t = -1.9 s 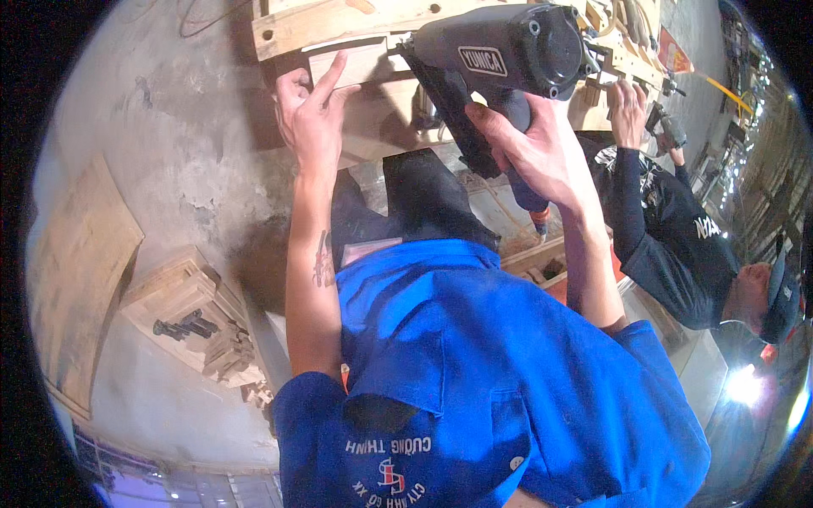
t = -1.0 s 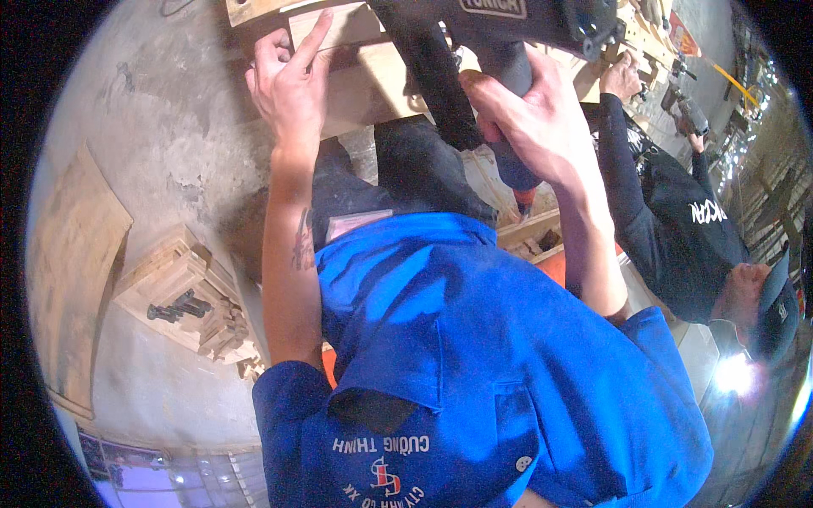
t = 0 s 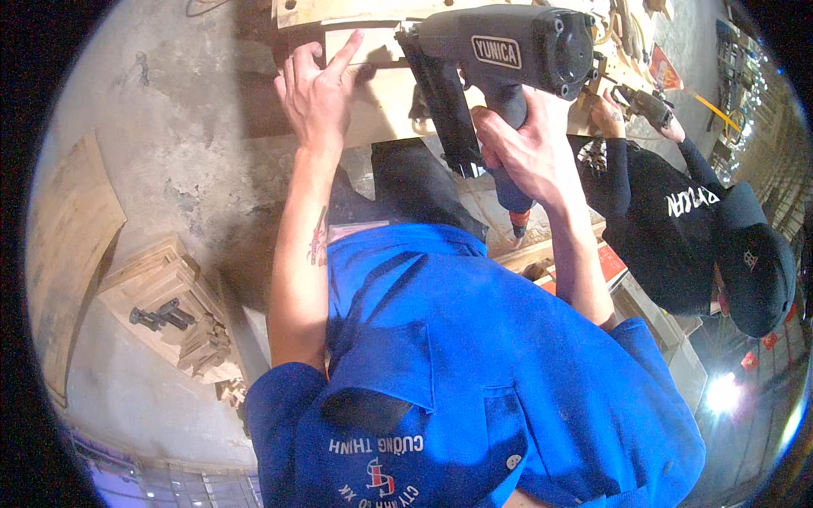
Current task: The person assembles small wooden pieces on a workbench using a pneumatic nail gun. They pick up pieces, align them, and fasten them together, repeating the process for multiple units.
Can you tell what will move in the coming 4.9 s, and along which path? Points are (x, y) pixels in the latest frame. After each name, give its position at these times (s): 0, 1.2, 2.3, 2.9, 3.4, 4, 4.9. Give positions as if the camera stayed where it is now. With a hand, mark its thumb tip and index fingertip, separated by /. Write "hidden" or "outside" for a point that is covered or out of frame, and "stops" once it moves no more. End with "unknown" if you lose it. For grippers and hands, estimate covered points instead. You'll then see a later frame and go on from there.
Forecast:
grey Yunica pneumatic nail gun: (493, 74) (455, 36) (659, 65) outside stops
wooden slat with attached blocks: (375, 46) (351, 30) (472, 43) (424, 55) (414, 59) (384, 17) outside
left hand: (349, 67)/(361, 34) (339, 50)/(325, 31) (566, 56)/(564, 32) (343, 41)/(318, 40) (341, 51)/(335, 75) (341, 145)/(324, 24) outside
right hand: (474, 113)/(485, 100) (441, 74)/(449, 76) (660, 78)/(653, 55) (546, 1)/outside (479, 99)/(448, 104) (353, 51)/(330, 71) (625, 28)/(619, 11)

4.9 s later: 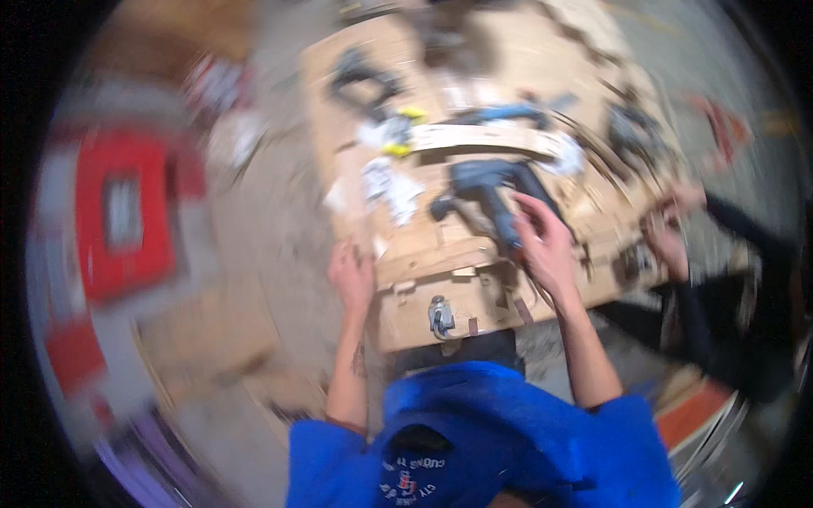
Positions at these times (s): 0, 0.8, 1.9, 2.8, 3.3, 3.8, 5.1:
long pale wooden slat: hidden hidden (293, 327) (435, 292) (429, 288) (436, 284) (420, 289)
left hand: (370, 256)/(352, 237) (330, 406)/(330, 410) (381, 395)/(366, 385) (371, 298)/(365, 290) (391, 295)/(366, 284) (394, 294)/(363, 285) (367, 365)/(342, 352)
right hand: (517, 218)/(514, 198) (357, 342)/(356, 329) (331, 352)/(331, 323) (475, 297)/(476, 295) (479, 274)/(477, 274) (524, 282)/(523, 271) (441, 108)/(463, 66)

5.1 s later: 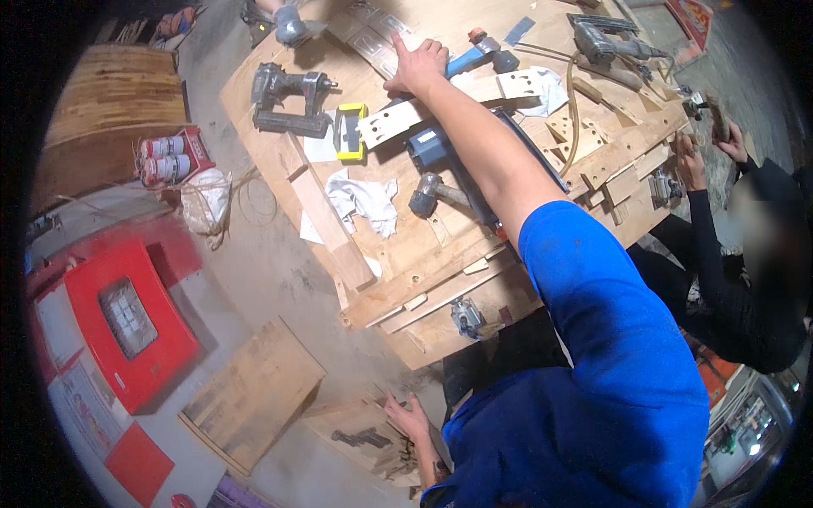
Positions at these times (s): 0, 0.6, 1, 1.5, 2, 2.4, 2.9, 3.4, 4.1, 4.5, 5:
small wooden block: (379, 48) (400, 287) (413, 288) (413, 316) (403, 367) (403, 393) (449, 400) (438, 380) (504, 303) (510, 268) (507, 259)
small wooden block: (394, 36) (419, 254) (427, 263) (437, 265) stops
left hand: (412, 388)/(382, 383) (372, 355)/(350, 341) (425, 309)/(377, 271) (440, 318)/(373, 280) (435, 379)/(361, 364) (452, 390)/(360, 409) (448, 409)/(384, 376) (431, 392)/(413, 357) (499, 320)/(484, 292) (513, 277)/(499, 252) (515, 309)/(507, 296)
right hand: (389, 89)/(396, 33) (415, 301)/(395, 231) (435, 309)/(432, 255) (471, 335)/(493, 285) (470, 353)/(464, 310) (453, 422)/(435, 368) (455, 408)/(450, 346) (445, 412)/(431, 380) (508, 352)/(521, 327) (508, 285)/(532, 263) (495, 282)/(521, 255)

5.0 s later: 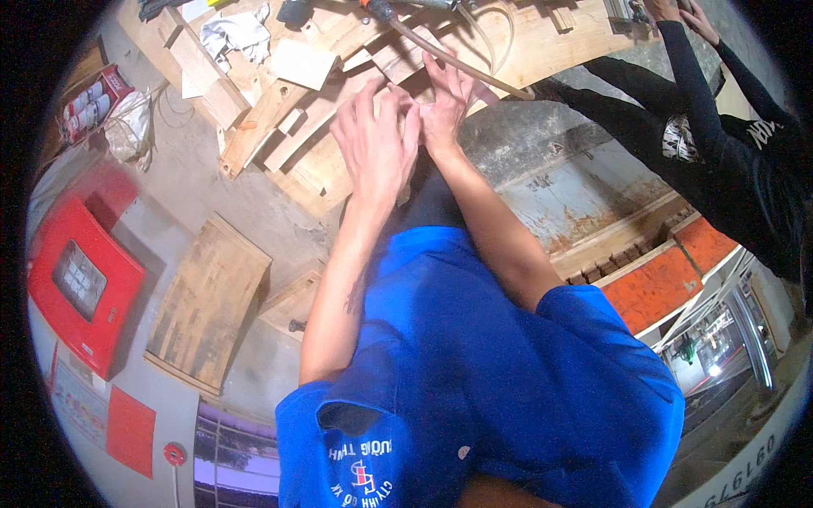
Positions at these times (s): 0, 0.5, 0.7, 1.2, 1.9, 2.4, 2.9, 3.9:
grey Yunica pneumatic nail gun: hidden hidden hidden hidden outside outside (476, 36) (471, 32)
small wooden block: (404, 58) (400, 57) (398, 58) (404, 61) (428, 43) (448, 38) (434, 48) (438, 40)
left hand: (414, 111)/(401, 93) (410, 134)/(402, 117) (400, 107)/(398, 82) (405, 86)/(396, 52) (403, 85)/(400, 58) (409, 79)/(405, 58) (408, 81)/(394, 67) (410, 77)/(399, 70)
right hand: (391, 87)/(422, 51) (386, 81)/(415, 45) (390, 79)/(406, 50) (408, 78)/(409, 54) outside outside (458, 71)/(481, 66) (448, 74)/(460, 61)

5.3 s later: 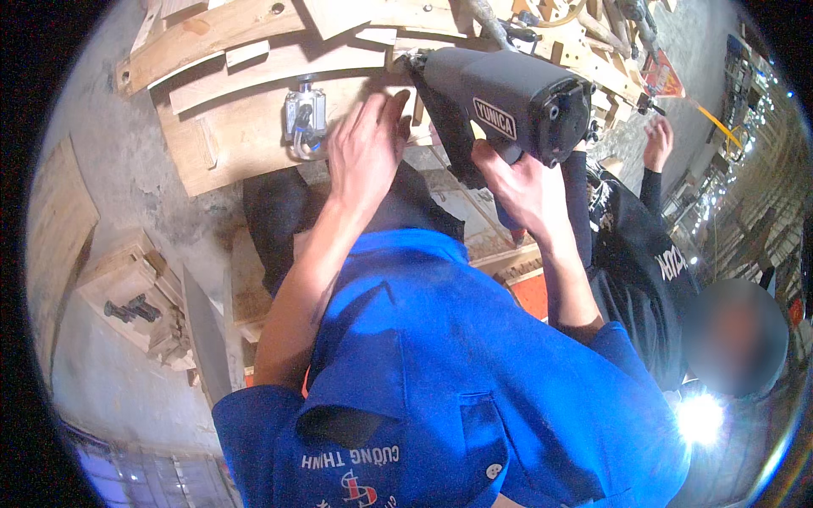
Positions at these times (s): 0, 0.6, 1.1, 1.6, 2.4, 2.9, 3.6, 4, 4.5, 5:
grey Yunica pneumatic nail gun: (495, 117) (595, 157) (744, 245) (616, 501) outside hidden hidden hidden (638, 234) (619, 170)
left hand: (401, 122)/(404, 96) (429, 75)/(437, 57) (494, 232)/(586, 164) (311, 457)/outside (222, 459)/(225, 488) (158, 450)/(154, 433) (145, 427)/(144, 402) (154, 426)/(155, 413) (235, 396)/(230, 385) (226, 216)/(219, 172)
right hand: (475, 149)/(482, 124) (569, 175)/(563, 174) (753, 249)/(720, 245) (614, 507)/(560, 494) outside unknown

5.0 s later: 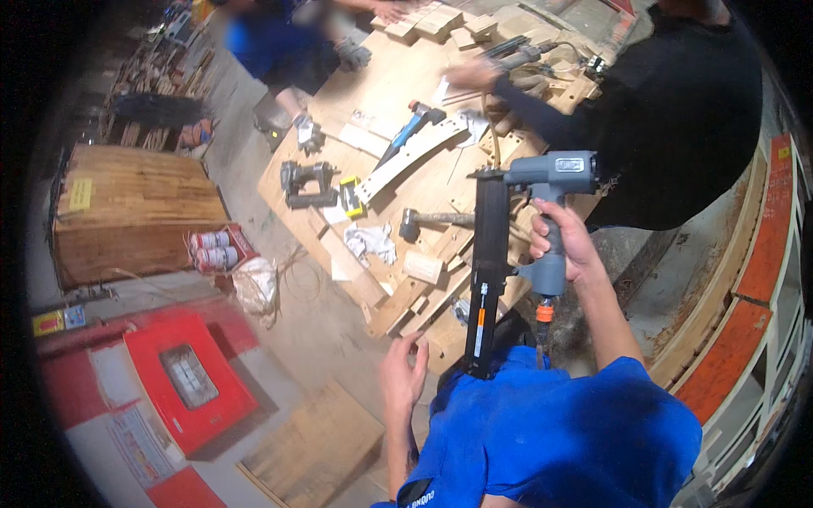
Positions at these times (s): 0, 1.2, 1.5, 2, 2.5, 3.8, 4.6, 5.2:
grey Yunica pneumatic nail gun: (540, 201) (540, 238) (551, 221) (549, 208) (530, 209) (536, 269) (535, 271) (499, 284)
silver strip of nails: hidden hidden hidden hidden (347, 192) (462, 253) (475, 261) hidden
left hand: (422, 345)/(417, 335) (350, 196)/(352, 193) (358, 195)/(350, 200) (355, 200)/(343, 203) (349, 195)/(340, 198) (461, 256)/(456, 255) (415, 407)/(446, 359) (417, 374)/(440, 336)
right hand: (539, 202)/(540, 211) (542, 240)/(536, 243) (551, 223)/(542, 220) (549, 210)/(539, 208) (529, 216)/(532, 223) (530, 272)/(528, 279) (537, 255)/(537, 273) (495, 294)/(496, 304)

